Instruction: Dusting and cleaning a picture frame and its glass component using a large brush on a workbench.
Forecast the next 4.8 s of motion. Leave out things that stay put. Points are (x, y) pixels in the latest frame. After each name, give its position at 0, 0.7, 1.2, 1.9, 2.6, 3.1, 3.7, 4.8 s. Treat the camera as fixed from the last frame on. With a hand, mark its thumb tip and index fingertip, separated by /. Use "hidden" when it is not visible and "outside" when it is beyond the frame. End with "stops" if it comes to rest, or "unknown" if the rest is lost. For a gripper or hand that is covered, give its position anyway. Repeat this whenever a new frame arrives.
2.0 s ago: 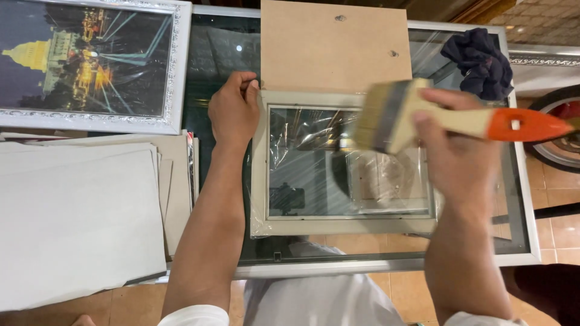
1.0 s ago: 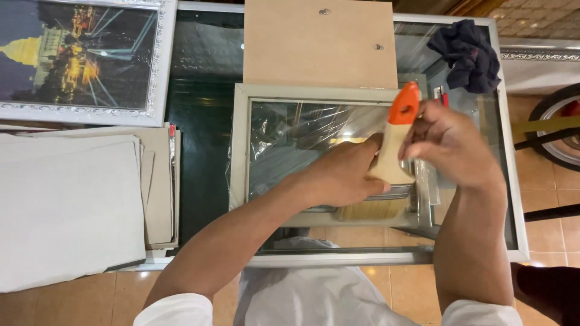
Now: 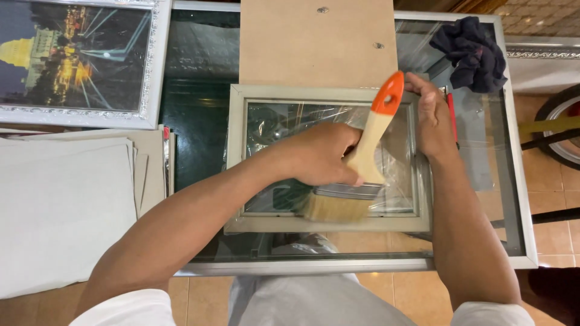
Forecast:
large paintbrush with orange-tipped wooden handle: (362, 158) (328, 134) (358, 79) (149, 74) (279, 212) (326, 194) (368, 132) (267, 206)
left hand: (355, 185)/(353, 164) (322, 159)/(325, 144) (370, 96)/(365, 63) (178, 87)/(149, 41) (267, 223)/(280, 221) (319, 186)/(341, 195) (277, 80)/(272, 73) (231, 85)/(225, 74)
right hand: (431, 93)/(406, 74) (419, 94)/(407, 78) (465, 92)/(431, 60) (399, 98)/(398, 81) (404, 95)/(404, 77) (411, 96)/(402, 75) (360, 153)/(357, 130) (276, 215)/(240, 193)

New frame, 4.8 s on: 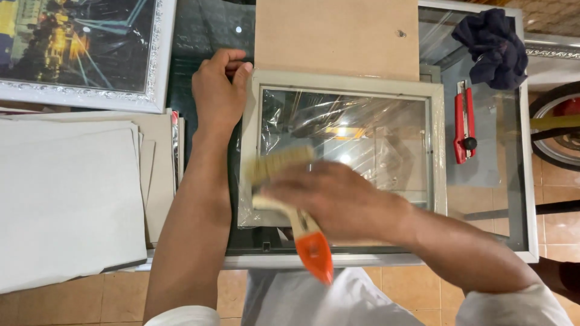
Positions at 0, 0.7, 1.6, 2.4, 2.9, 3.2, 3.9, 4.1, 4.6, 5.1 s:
large paintbrush with orange-tipped wooden handle: (292, 204) (399, 89) (454, 134) (487, 191) (429, 159) (449, 212) (401, 208) (366, 104) (362, 160) (315, 213)
left hand: (247, 70)/(242, 57) (253, 68)/(250, 65) (257, 68)/(252, 71) (256, 69)/(251, 68) (261, 73)/(248, 70) (259, 73)/(248, 70) (262, 73)/(249, 70) (258, 72)/(250, 68) (248, 69)/(249, 70) (235, 67)/(233, 51)
right hand: (300, 213)/(264, 190) (382, 99)/(380, 68) (435, 143)/(437, 112) (470, 199)/(463, 163) (428, 175)/(416, 149) (440, 223)/(414, 190) (385, 222)/(361, 196) (354, 117)/(347, 86) (349, 179)/(334, 151) (314, 231)/(292, 219)

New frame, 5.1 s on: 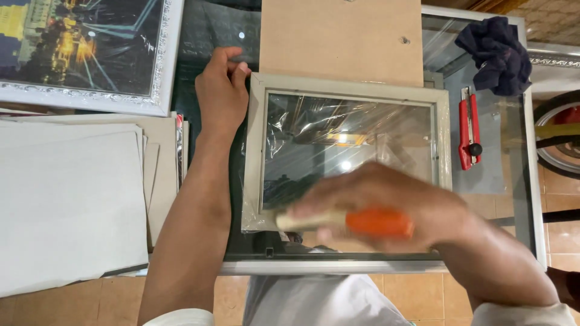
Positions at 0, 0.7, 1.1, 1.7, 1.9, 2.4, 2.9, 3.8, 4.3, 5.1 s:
large paintbrush with orange-tipped wooden handle: (322, 219) (348, 88) (385, 85) (324, 132) (334, 131) (540, 114) (463, 201) (310, 69) (522, 104) (307, 128)
left hand: (241, 69)/(239, 53) (235, 62)/(238, 52) (258, 75)/(250, 59) (241, 62)/(248, 58) (254, 67)/(241, 49) (268, 77)/(256, 60) (272, 78)/(258, 76) (227, 55)/(233, 44) (261, 71)/(255, 76) (258, 71)/(256, 75)
right hand: (320, 237)/(298, 225) (325, 93)/(323, 68) (374, 88)/(374, 68) (301, 143)/(304, 106) (322, 134)/(323, 112) (530, 113)/(554, 87) (467, 228)/(444, 192) (298, 63)/(299, 52) (523, 101)/(519, 90) (298, 129)/(299, 114)

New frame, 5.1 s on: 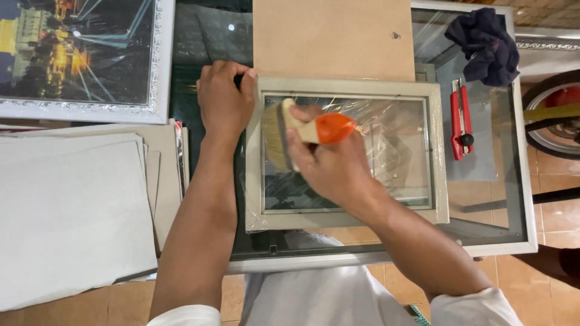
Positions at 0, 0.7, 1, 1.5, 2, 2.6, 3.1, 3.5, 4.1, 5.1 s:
large paintbrush with orange-tipped wooden handle: (302, 132) (312, 160) (419, 176) (313, 209) (386, 68) (452, 199) (316, 202) (519, 205) (416, 72) (292, 173)
left hand: (250, 75)/(248, 79) (250, 76)/(246, 80) (250, 74)/(246, 81) (228, 60)/(233, 53) (262, 81)/(254, 76) (264, 80)/(257, 81) (265, 79)/(257, 79) (266, 80)/(258, 80) (267, 82)/(260, 80) (240, 76)/(240, 56)
right hand: (294, 134)/(294, 118) (298, 167)/(300, 137) (411, 178)/(408, 156) (323, 220)/(312, 206) (382, 69)/(379, 59) (452, 220)/(447, 193) (305, 212)/(306, 185) (529, 205)/(536, 190) (404, 83)/(405, 62) (304, 177)/(276, 171)

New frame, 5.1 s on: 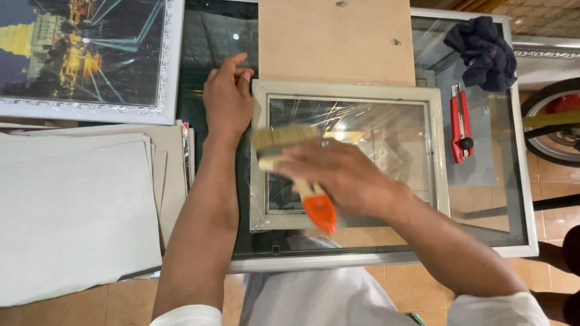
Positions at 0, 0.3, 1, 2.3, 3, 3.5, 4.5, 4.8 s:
large paintbrush with orange-tipped wooden handle: (295, 172) (348, 181) (497, 105) (449, 185) (295, 132) (453, 95) (319, 142) (362, 95)
left hand: (244, 79)/(245, 59) (250, 77)/(251, 64) (262, 80)/(247, 56) (260, 77)/(258, 78) (255, 78)/(255, 72) (243, 70)/(244, 64) (250, 74)/(247, 62) (259, 77)/(254, 66)
right hand: (306, 176)/(279, 170) (354, 192)/(338, 172) (491, 106)/(488, 92) (445, 210)/(449, 179) (290, 144)/(288, 126) (441, 98)/(442, 91) (306, 143)/(297, 126) (357, 93)/(353, 82)

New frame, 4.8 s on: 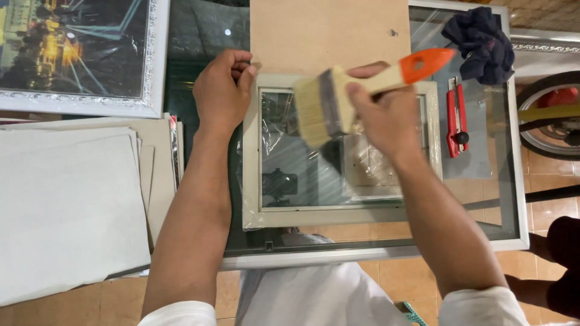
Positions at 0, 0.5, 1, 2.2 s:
large paintbrush with orange-tipped wooden handle: (360, 91) (366, 115) (500, 140) (297, 45)
right hand: (354, 89)/(350, 78) (347, 115)/(351, 94) (495, 134)/(493, 123) (297, 59)/(296, 34)

